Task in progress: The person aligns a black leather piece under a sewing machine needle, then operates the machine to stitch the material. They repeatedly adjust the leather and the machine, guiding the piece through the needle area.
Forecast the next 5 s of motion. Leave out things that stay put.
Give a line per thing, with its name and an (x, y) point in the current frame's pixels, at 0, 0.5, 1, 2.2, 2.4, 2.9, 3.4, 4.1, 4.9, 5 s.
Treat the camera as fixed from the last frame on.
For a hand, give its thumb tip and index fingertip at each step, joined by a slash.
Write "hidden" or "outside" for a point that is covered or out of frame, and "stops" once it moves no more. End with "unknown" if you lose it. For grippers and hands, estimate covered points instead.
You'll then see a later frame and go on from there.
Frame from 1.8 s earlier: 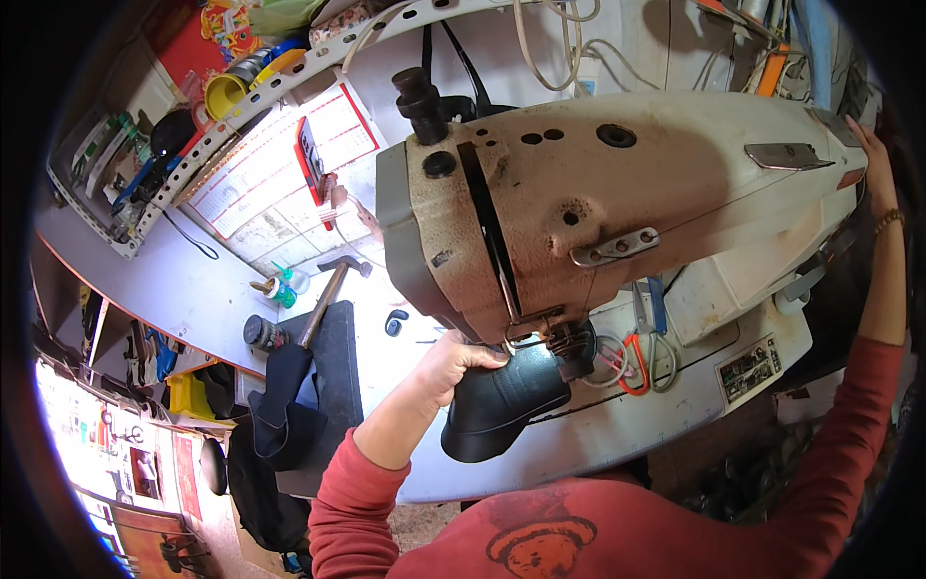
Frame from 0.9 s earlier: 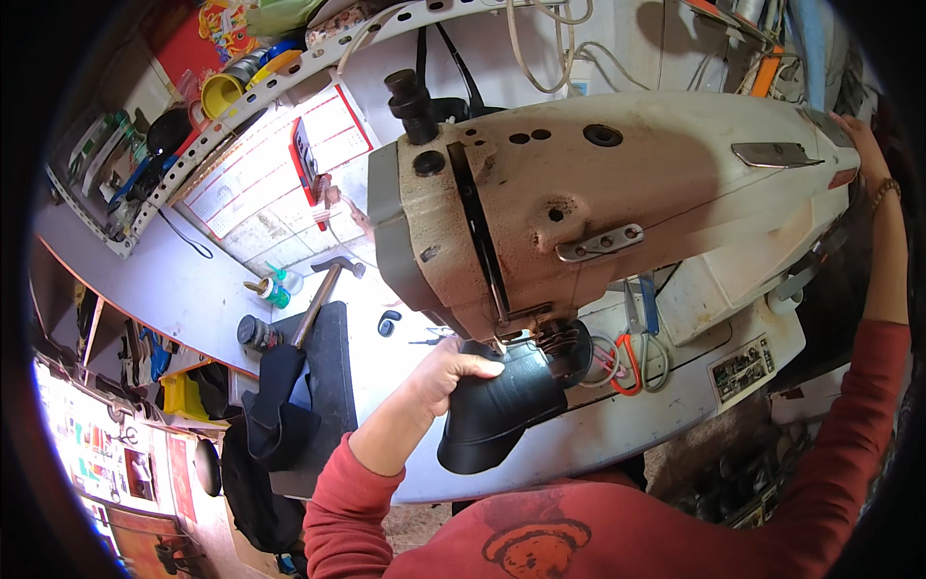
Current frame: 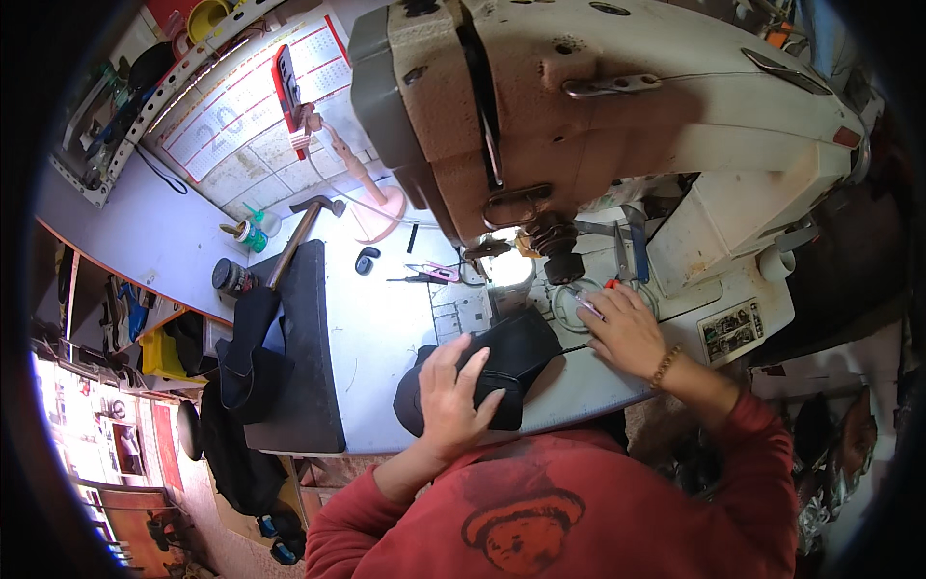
black leather shoe upper: (499, 365) (484, 372) (466, 366) (471, 367) (470, 365) (478, 369) (475, 369) (475, 364) (481, 404) (497, 403)
pink thread snips: (592, 308) (589, 305) (586, 302) (486, 382) (485, 382) (494, 377) (495, 380) (494, 381) (495, 367) (497, 371)
left hand: (494, 391)/(484, 350) (476, 389)/(477, 389) (473, 381)/(478, 385) (470, 392)/(464, 375) (474, 392)/(469, 375) (457, 396)/(444, 377) (478, 397)/(472, 391) (480, 389)/(481, 395) (476, 400)/(469, 368) (481, 411)/(481, 397)
right hand: (597, 334)/(591, 316) (588, 326)/(586, 320) (499, 406)/(487, 376) (515, 388)/(517, 383) (516, 387)/(516, 383) (515, 383)/(524, 376) (517, 390)/(523, 383) (522, 388)/(521, 384) (509, 376)/(510, 351) (511, 380)/(513, 353)

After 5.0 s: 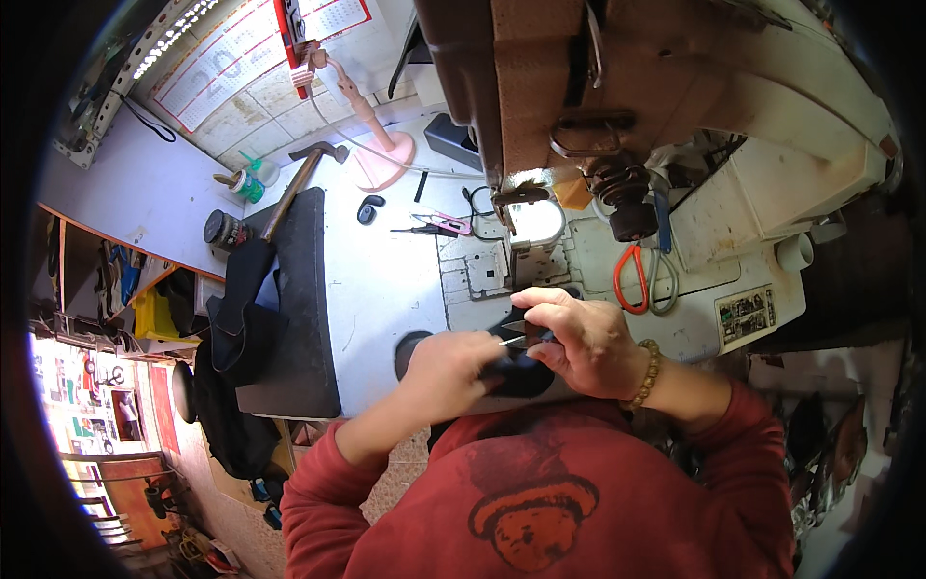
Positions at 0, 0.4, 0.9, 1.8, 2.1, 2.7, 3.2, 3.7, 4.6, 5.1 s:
black leather shoe upper: (509, 371) (478, 337) (482, 346) (507, 364) (511, 357) (440, 341) stops
pink thread snips: (522, 339) (548, 367) (538, 376) (532, 391) (530, 374) hidden hidden hidden hidden hidden
left hand: (491, 379)/(492, 363) (499, 390)/(502, 381) (498, 403)/(503, 395) (506, 388)/(476, 388) (509, 374)/(501, 364) (442, 351)/(439, 362) (445, 343)/(443, 349) stops
right hand: (530, 348)/(536, 318) (554, 378)/(567, 359) (540, 381)/(555, 369) (545, 391)/(549, 385) (548, 371)/(549, 366) (466, 334)/(473, 319) (477, 351)/(480, 337) stops

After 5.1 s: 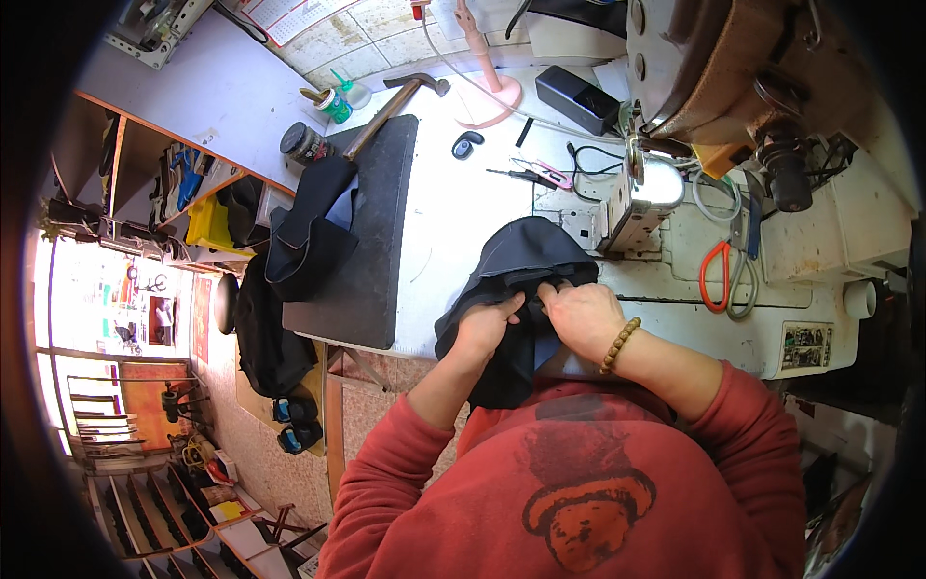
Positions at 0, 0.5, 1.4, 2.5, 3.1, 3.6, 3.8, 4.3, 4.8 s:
pink thread snips: hidden hidden hidden hidden hidden hidden hidden (555, 302) (613, 298)
left hand: (523, 297)/(520, 302) (524, 295)/(520, 292) (523, 294)/(517, 290) (523, 298)/(517, 310) (507, 290)/(498, 292) (509, 291)/(501, 285) (512, 319)/(493, 305) (524, 302)/(519, 288) (522, 295)/(518, 293)
right hand: (552, 309)/(554, 298) (556, 308)/(554, 300) (556, 309)/(554, 300) (556, 310)/(552, 300) (551, 303)/(552, 291) (545, 299)/(536, 283) (545, 298)/(533, 278) (567, 313)/(572, 305) (603, 312)/(618, 293)

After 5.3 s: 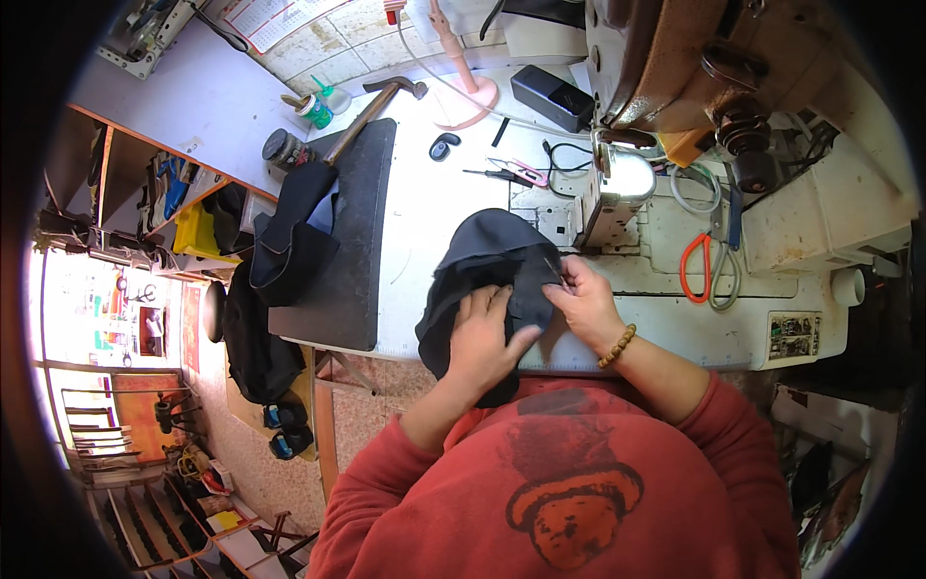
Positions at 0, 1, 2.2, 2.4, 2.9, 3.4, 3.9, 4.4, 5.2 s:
black leather shoe upper: (492, 287) (526, 334) (532, 336) (532, 336) (533, 334) (536, 334) (536, 332) (534, 330) (467, 289)
pink thread snips: (566, 281) (577, 317) (587, 327) (587, 327) (589, 323) (584, 326) (593, 325) (641, 262) (641, 265)
left hand: (523, 323)/(506, 293) (496, 293)/(523, 311) (507, 297)/(530, 313) (508, 299)/(531, 315) (507, 296)/(531, 314) (510, 296)/(532, 314) (509, 295)/(532, 313) (498, 292)/(523, 309) (424, 282)/(458, 277)
right hand: (540, 288)/(545, 275) (591, 332)/(591, 309) (603, 341)/(595, 317) (602, 337)/(594, 314) (603, 334)/(598, 313) (590, 339)/(593, 321) (603, 335)/(612, 323) (631, 283)/(637, 260) (520, 306)/(518, 284)

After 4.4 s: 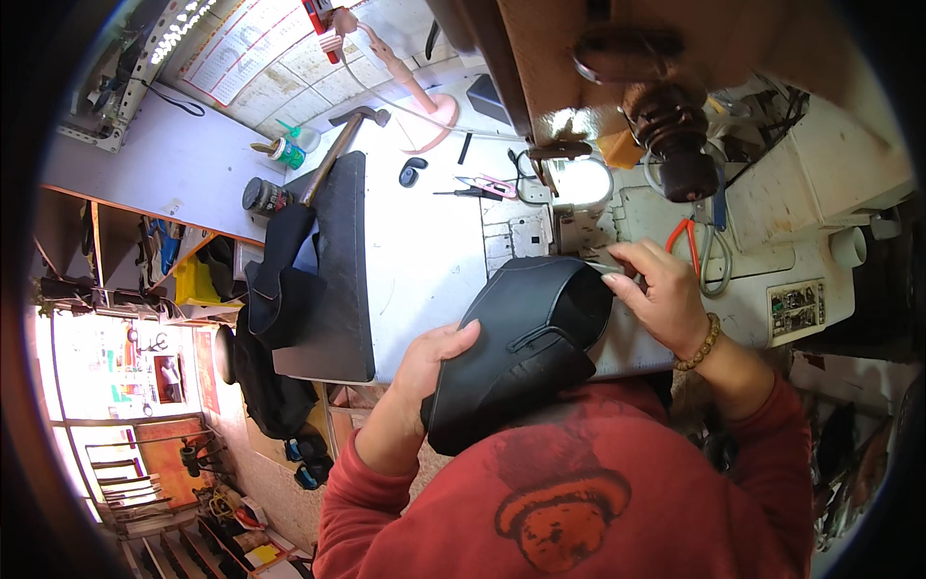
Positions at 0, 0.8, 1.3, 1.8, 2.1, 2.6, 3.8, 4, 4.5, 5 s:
black leather shoe upper: (514, 349) (436, 321) (430, 308) (424, 308) (431, 299) (421, 298) (423, 299) (429, 301) (429, 306) (423, 299)
left hand: (472, 317)/(501, 328) (394, 321)/(428, 309) (378, 310)/(420, 297) (403, 318)/(429, 301) (381, 301)/(414, 286) (388, 309)/(418, 291) (398, 316)/(429, 297) (395, 311)/(427, 293) (383, 307)/(417, 289) (407, 315)/(436, 301)
right hand: (608, 288)/(611, 263) (491, 331)/(483, 312) (458, 381)/(472, 364) (469, 304)/(474, 306) (473, 392)/(487, 384) (473, 289)/(469, 286) (463, 293)/(469, 298) (463, 289)/(473, 284) (488, 299)/(488, 296) (474, 294)/(477, 295)

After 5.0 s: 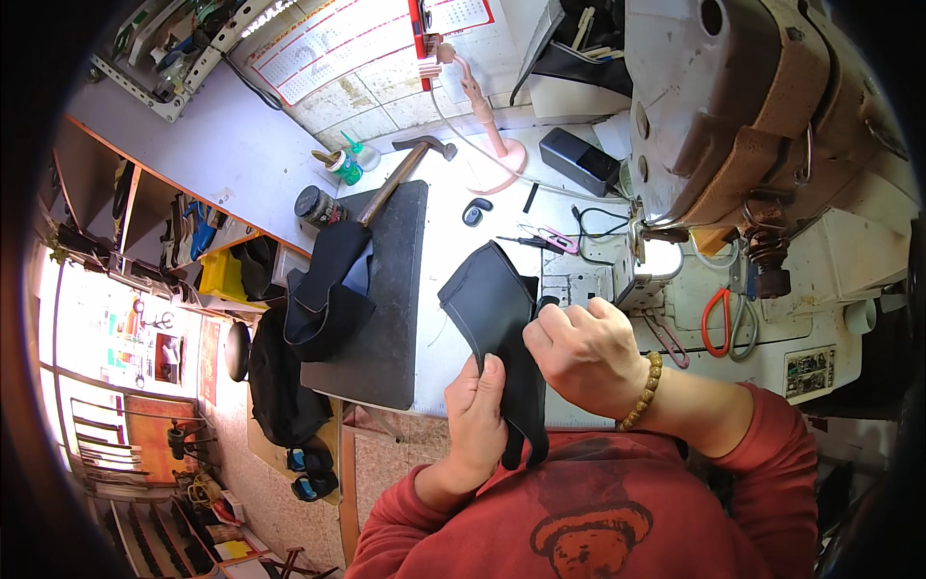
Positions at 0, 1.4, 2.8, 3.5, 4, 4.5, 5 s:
black leather shoe upper: (501, 342) (506, 338) (516, 360) stops
left hand: (486, 355)/(511, 345) (471, 329)/(501, 321) (513, 346)/(515, 326) (503, 331)/(501, 333) (486, 322)/(497, 337) (525, 348)/(522, 339) (524, 341)/(521, 330)
right hand: (547, 342)/(553, 343) (555, 370)/(567, 340) (558, 328)/(538, 329) (561, 328)/(540, 327) (560, 324)/(538, 322) (554, 334)/(532, 329) (549, 336)/(533, 341)

